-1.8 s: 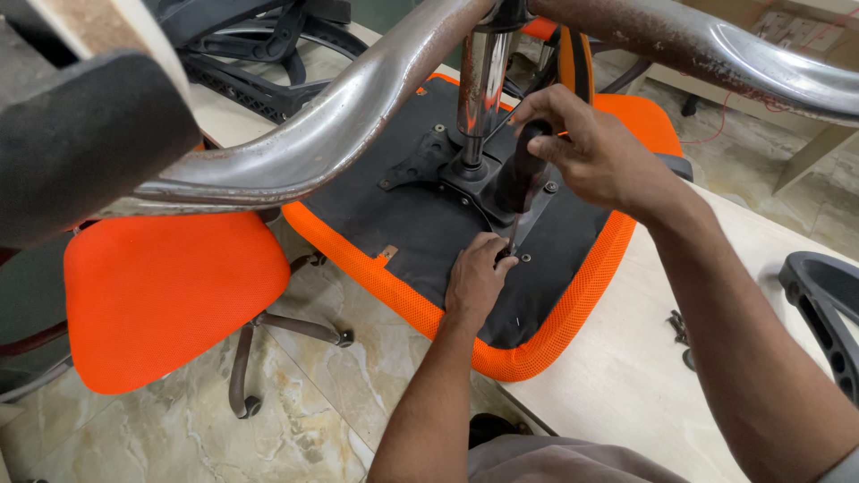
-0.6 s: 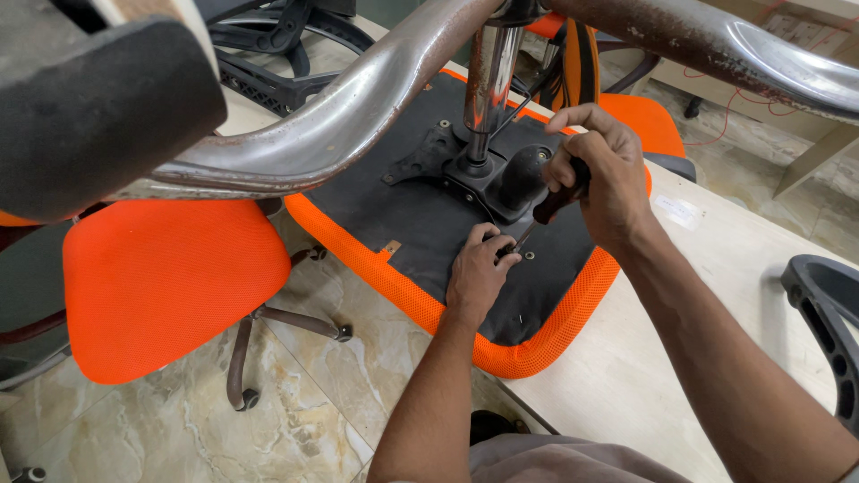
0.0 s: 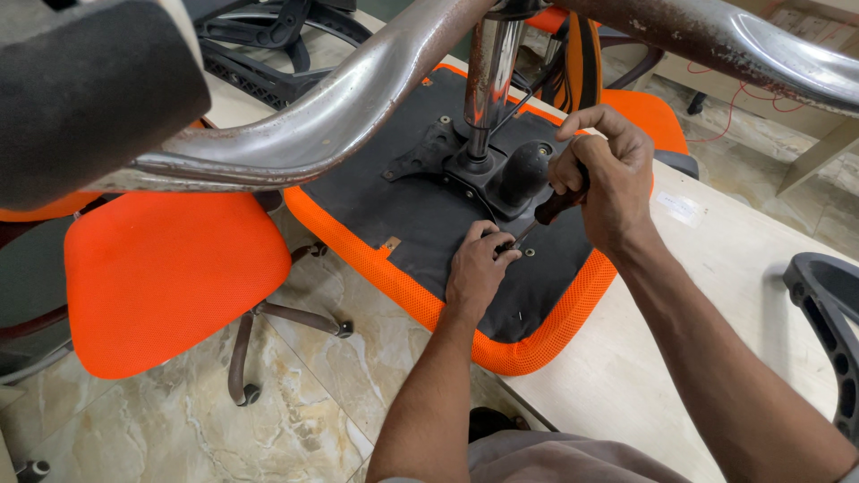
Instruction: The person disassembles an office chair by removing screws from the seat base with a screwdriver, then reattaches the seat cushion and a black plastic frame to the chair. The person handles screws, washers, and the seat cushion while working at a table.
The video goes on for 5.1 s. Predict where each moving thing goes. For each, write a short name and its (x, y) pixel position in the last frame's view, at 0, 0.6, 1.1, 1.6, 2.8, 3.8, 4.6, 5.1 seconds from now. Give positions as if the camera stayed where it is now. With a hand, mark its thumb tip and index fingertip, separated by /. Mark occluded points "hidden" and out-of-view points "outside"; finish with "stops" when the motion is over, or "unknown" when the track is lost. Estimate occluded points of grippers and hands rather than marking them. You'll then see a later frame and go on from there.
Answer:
black-handled screwdriver: (553, 207) (596, 218) (583, 224) (505, 226) (508, 219) (512, 229) (576, 176) (599, 162)
dark mounting screw: (509, 247) (494, 235) (489, 240) (485, 237) (576, 249) hidden hidden hidden
small black round washer: (502, 248) (491, 238) (489, 243) (491, 236) (576, 254) hidden hidden (646, 314)
left hand: (518, 254)/(509, 240) (502, 246)/(495, 219) (499, 244)/(489, 233) (498, 241)/(487, 230) (576, 245)/(574, 241) (551, 248)/(549, 249) (568, 322)/(562, 253) (571, 334)/(571, 263)
right hand: (578, 136)/(566, 134) (678, 183)/(676, 186) (661, 221)/(659, 211) (566, 205)/(568, 202) (570, 254)/(582, 251) (549, 242)/(552, 207) (579, 215)/(604, 196) (591, 195)/(639, 173)

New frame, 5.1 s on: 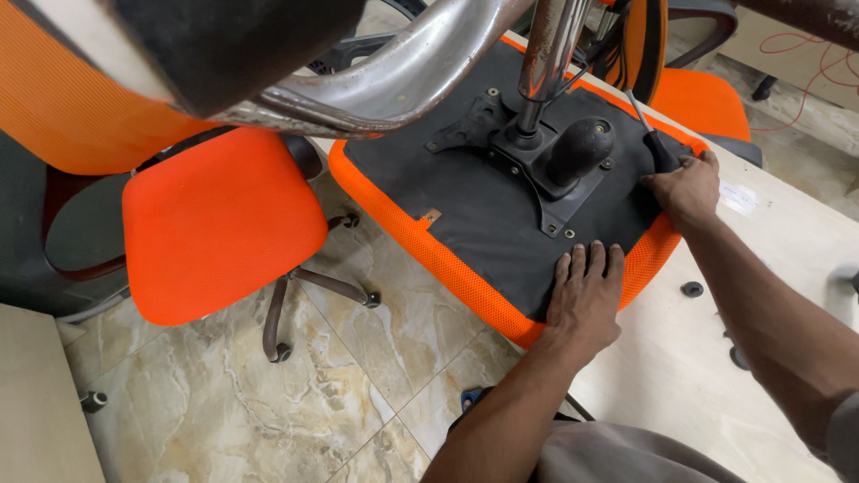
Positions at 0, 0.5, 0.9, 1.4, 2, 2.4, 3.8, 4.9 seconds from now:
black-handled screwdriver: (654, 141) (624, 155) (661, 132) (680, 137) (674, 162) (664, 191) (601, 235) (569, 156)
orange chair seat with chrome wheeled base: (517, 174) (506, 160) (499, 154) (499, 151) (493, 153) (485, 166) (477, 180) (481, 180)
dark mounting screw with washer: (605, 164) (605, 164) (605, 164) (605, 164) (605, 164) (605, 164) (605, 164) (522, 227)
left hand: (607, 320)/(613, 246) (534, 298)/(554, 236) (534, 296)/(557, 230) (522, 271)/(548, 229) (496, 255)/(527, 213) (529, 283)/(558, 229) (534, 263)/(524, 233) (506, 228)/(515, 215)
right hand: (641, 177)/(699, 155) (624, 202)/(650, 174) (648, 175)/(673, 168) (658, 176)/(666, 175) (643, 194)/(644, 195) (628, 215)/(634, 218) (601, 267)/(621, 261) (587, 82)/(594, 101)

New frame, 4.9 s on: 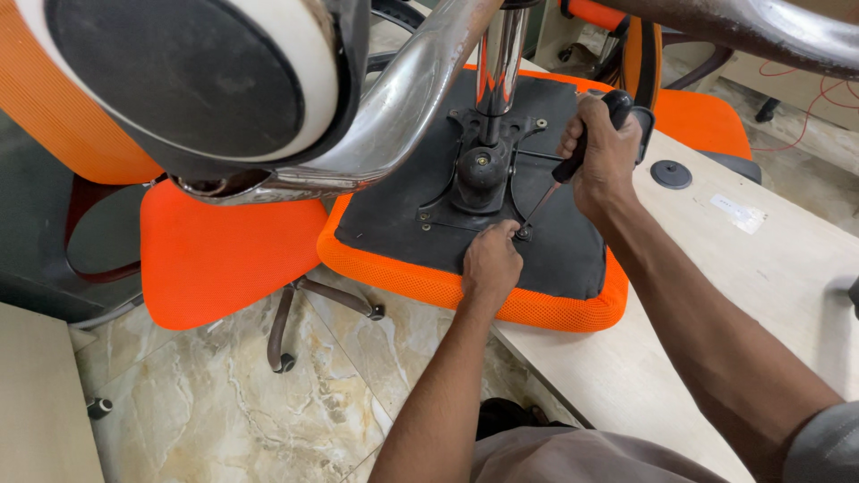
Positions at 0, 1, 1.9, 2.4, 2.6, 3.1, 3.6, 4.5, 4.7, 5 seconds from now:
black-handled screwdriver: (566, 168) (549, 176) (546, 170) (534, 153) (540, 163) (545, 158) (540, 166) (525, 142) (544, 160) (557, 162)
dark mounting screw with washer: (522, 232) (517, 232) (522, 214) (524, 208) (520, 208) (519, 212) (524, 214) (526, 212) (530, 210) (534, 209)
left hand: (508, 239)/(516, 226) (507, 238)/(514, 225) (537, 225)/(535, 222) (537, 222)/(535, 221) (537, 223)/(535, 222) (538, 226)/(534, 224) (543, 230)/(538, 229) (538, 232)/(530, 225) stops
right hand: (582, 98)/(589, 117) (542, 116)/(551, 127) (549, 98)/(550, 112) (521, 106)/(525, 109) (523, 104)/(536, 111) (546, 98)/(555, 101) (520, 83)/(536, 131) (503, 109)/(513, 105) (532, 99)/(543, 84) (566, 95)/(547, 96)

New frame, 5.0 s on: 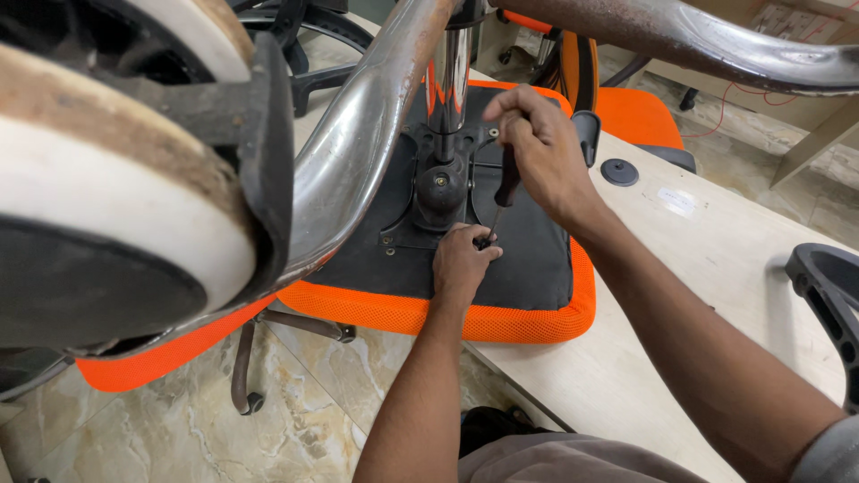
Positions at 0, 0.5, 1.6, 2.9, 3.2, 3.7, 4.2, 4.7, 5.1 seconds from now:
right hand: (511, 117)/(493, 118) (511, 126)/(518, 115) (490, 142)/(474, 107) (490, 143)/(486, 119) (490, 131)/(497, 127) (495, 144)/(503, 112) (492, 142)/(500, 118) (511, 140)/(511, 122) (504, 147)/(512, 121)

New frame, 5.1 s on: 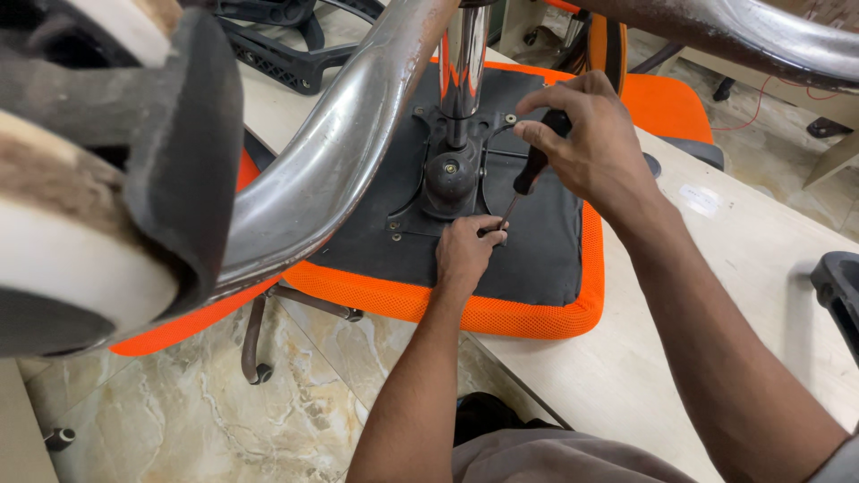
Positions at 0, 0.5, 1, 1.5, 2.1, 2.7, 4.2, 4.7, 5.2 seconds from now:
black-handled screwdriver: (530, 170) (512, 159) (515, 157) (519, 159) (513, 162) (511, 168) (515, 161) (527, 162) (520, 158)
right hand: (514, 130)/(523, 102) (522, 126)/(514, 92) (517, 121)/(513, 99) (518, 131)/(529, 99) (504, 126)/(512, 102) (494, 125)/(513, 106) (503, 131)/(527, 89) (520, 121)/(540, 90) (513, 121)/(529, 88)

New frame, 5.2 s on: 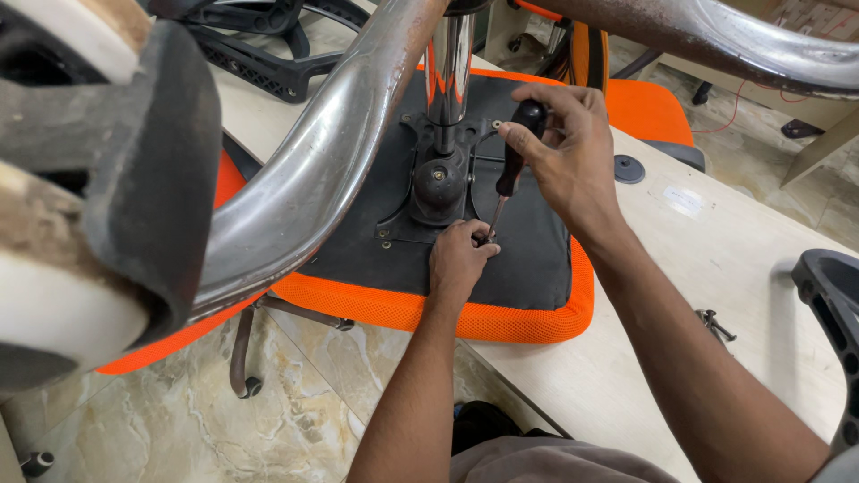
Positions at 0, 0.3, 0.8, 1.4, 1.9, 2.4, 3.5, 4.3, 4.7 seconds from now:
left hand: (498, 250)/(489, 238) (498, 251)/(489, 239) (499, 250)/(490, 238) (496, 247)/(489, 235) (499, 246)/(490, 236) (498, 248)/(488, 233) (499, 228)/(499, 219) (504, 224)/(496, 219) (504, 216)/(502, 214)
right hand: (504, 135)/(520, 103) (510, 134)/(513, 96) (506, 132)/(517, 90) (515, 127)/(532, 93) (514, 131)/(527, 82) (521, 131)/(535, 83) (507, 138)/(512, 98) (497, 174)/(516, 165) (488, 160)/(506, 141)

